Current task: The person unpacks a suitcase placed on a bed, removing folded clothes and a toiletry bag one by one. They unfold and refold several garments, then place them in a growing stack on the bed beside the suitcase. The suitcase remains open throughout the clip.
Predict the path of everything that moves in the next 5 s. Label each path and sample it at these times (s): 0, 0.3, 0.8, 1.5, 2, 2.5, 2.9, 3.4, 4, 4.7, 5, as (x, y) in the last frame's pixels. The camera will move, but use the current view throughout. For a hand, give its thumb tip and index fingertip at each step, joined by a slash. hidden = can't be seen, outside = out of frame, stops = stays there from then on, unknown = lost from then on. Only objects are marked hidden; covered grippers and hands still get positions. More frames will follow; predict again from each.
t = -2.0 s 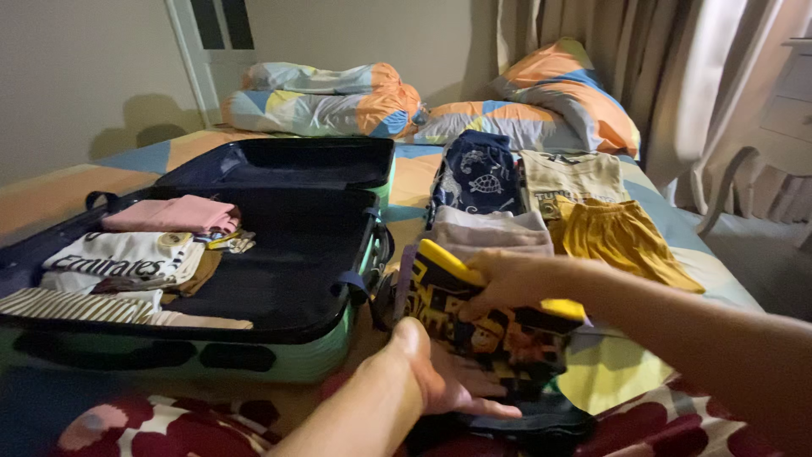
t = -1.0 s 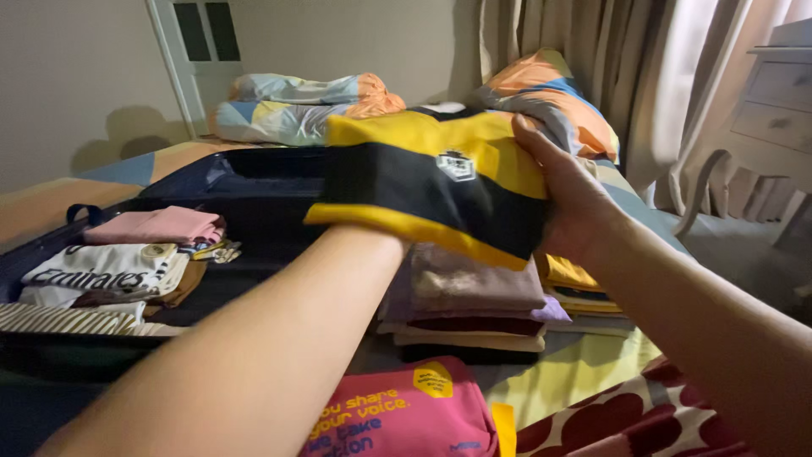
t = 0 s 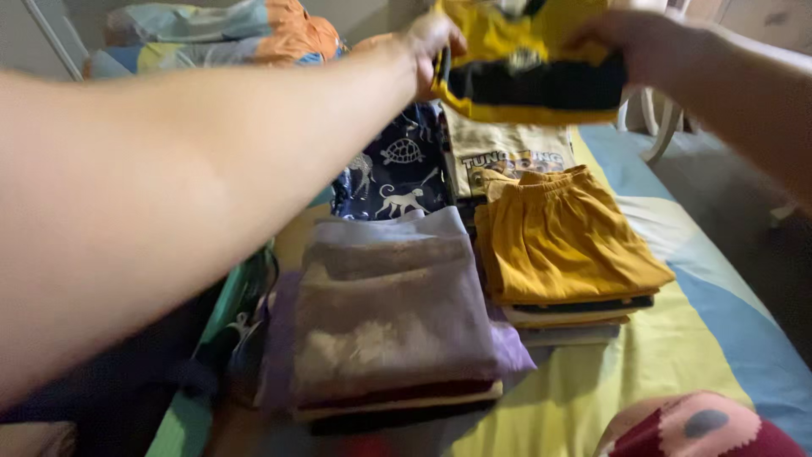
yellow and black jersey: (527, 61) (517, 132) (518, 127) (477, 208) stops
left hand: (451, 107)/(454, 117) (473, 141)/(468, 148) (469, 178)/(456, 152) (312, 169)/(305, 128) (108, 280)/(102, 228) (70, 416)/(76, 387) (47, 422)/(68, 401) outside/(56, 223) (47, 234)/(206, 251) (191, 228)/(256, 213) (111, 123)/(235, 195)
right hand: (565, 52)/(561, 54) (561, 124)/(563, 127) (568, 148)/(570, 149) (331, 177)/(338, 131) (103, 295)/(109, 238) (41, 409)/(48, 349) (41, 429)/(82, 365) outside (168, 247)/(190, 259) (213, 281)/(257, 209) (144, 295)/(214, 260)

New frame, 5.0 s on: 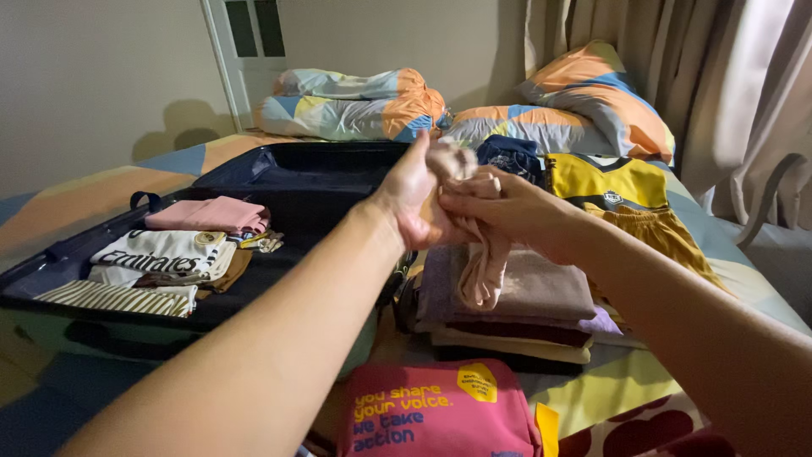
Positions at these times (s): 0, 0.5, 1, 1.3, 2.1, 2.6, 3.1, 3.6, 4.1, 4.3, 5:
beige garment: (472, 226) (493, 176) (480, 190) (525, 200) (525, 252) (498, 257) stops
left hand: (422, 123)/(478, 162) (446, 159)/(474, 211) (501, 166)/(502, 146) (509, 148)/(511, 164) (457, 230)/(452, 234) (491, 224)/(479, 188) (500, 279)/(492, 246) (479, 265)/(459, 226) (337, 255)/(313, 218) (268, 269)/(243, 225) (187, 320)/(135, 268)
right hand: (445, 195)/(448, 198) (530, 146)/(508, 140) (534, 160)/(518, 187) (543, 179)/(527, 179) (551, 226)/(547, 215) (526, 224)/(533, 200) (511, 289)/(508, 266) (503, 251)/(510, 232) (322, 244)/(326, 215) (254, 258)/(262, 228) (173, 293)/(195, 277)

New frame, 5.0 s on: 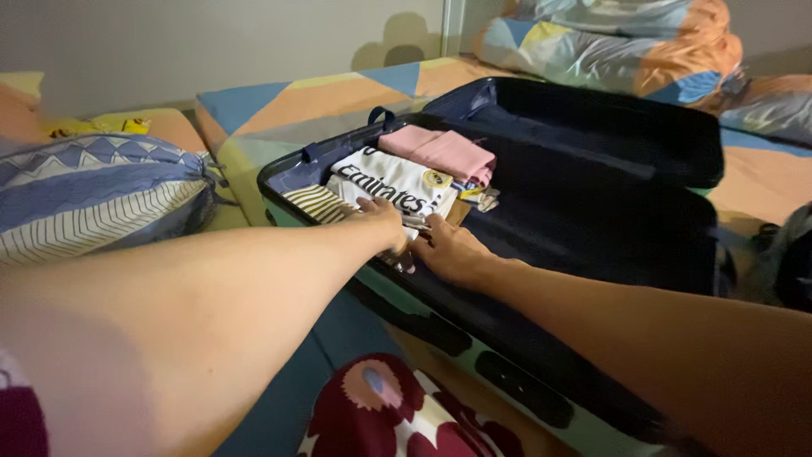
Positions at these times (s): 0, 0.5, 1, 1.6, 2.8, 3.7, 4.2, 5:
olive and white striped shorts: (327, 207) (335, 206) (335, 208) (489, 271) outside hidden hidden hidden
olive and white striped shirt: hidden hidden hidden (479, 303) (711, 251) hidden hidden outside
black and red garment: hidden hidden hidden hidden (764, 359) hidden hidden (808, 433)
left hand: (409, 266)/(378, 197) (392, 247)/(377, 206) (402, 232)/(377, 168) (447, 252)/(422, 230) (587, 281)/outside (781, 275)/outside outside (804, 287)/outside
right hand: (413, 240)/(430, 227) (403, 250)/(408, 250) (383, 225)/(386, 230) (516, 267)/(508, 280) outside outside outside outside

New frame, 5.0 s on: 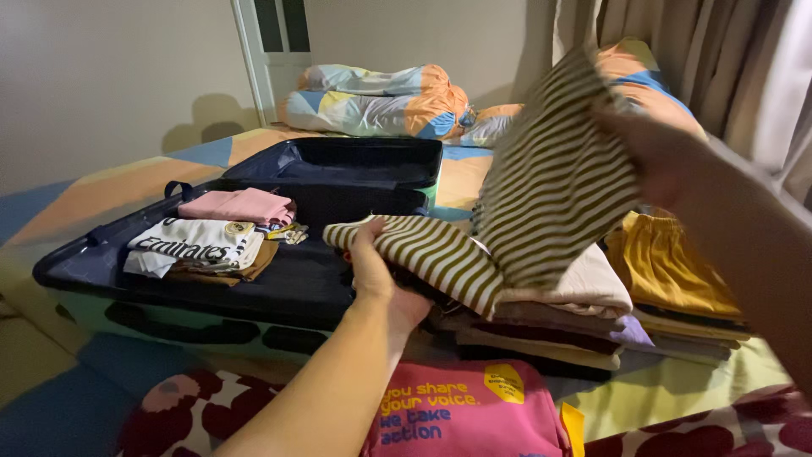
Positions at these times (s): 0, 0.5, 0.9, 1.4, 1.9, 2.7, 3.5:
olive and white striped shorts: (558, 171) (547, 241) (561, 244) stops
olive and white striped shirt: (425, 256) (429, 247) (459, 225) (448, 171) (451, 143) (418, 212) (449, 195)
black and red garment: (416, 284) (401, 240) (390, 208) (377, 172) (421, 199) hidden (373, 247)
left hand: (379, 210)/(429, 210) (351, 200)/(413, 190) (382, 178)/(440, 166) (386, 116)/(450, 119) (400, 161)/(417, 158) (410, 171)/(431, 162) (372, 225)/(383, 224)
right hand: (582, 104)/(559, 119) (511, 287)/(495, 266) (456, 184)/(472, 174) (424, 149)/(455, 135) (473, 90)/(464, 108) (410, 175)/(396, 187) (499, 132)/(489, 140)

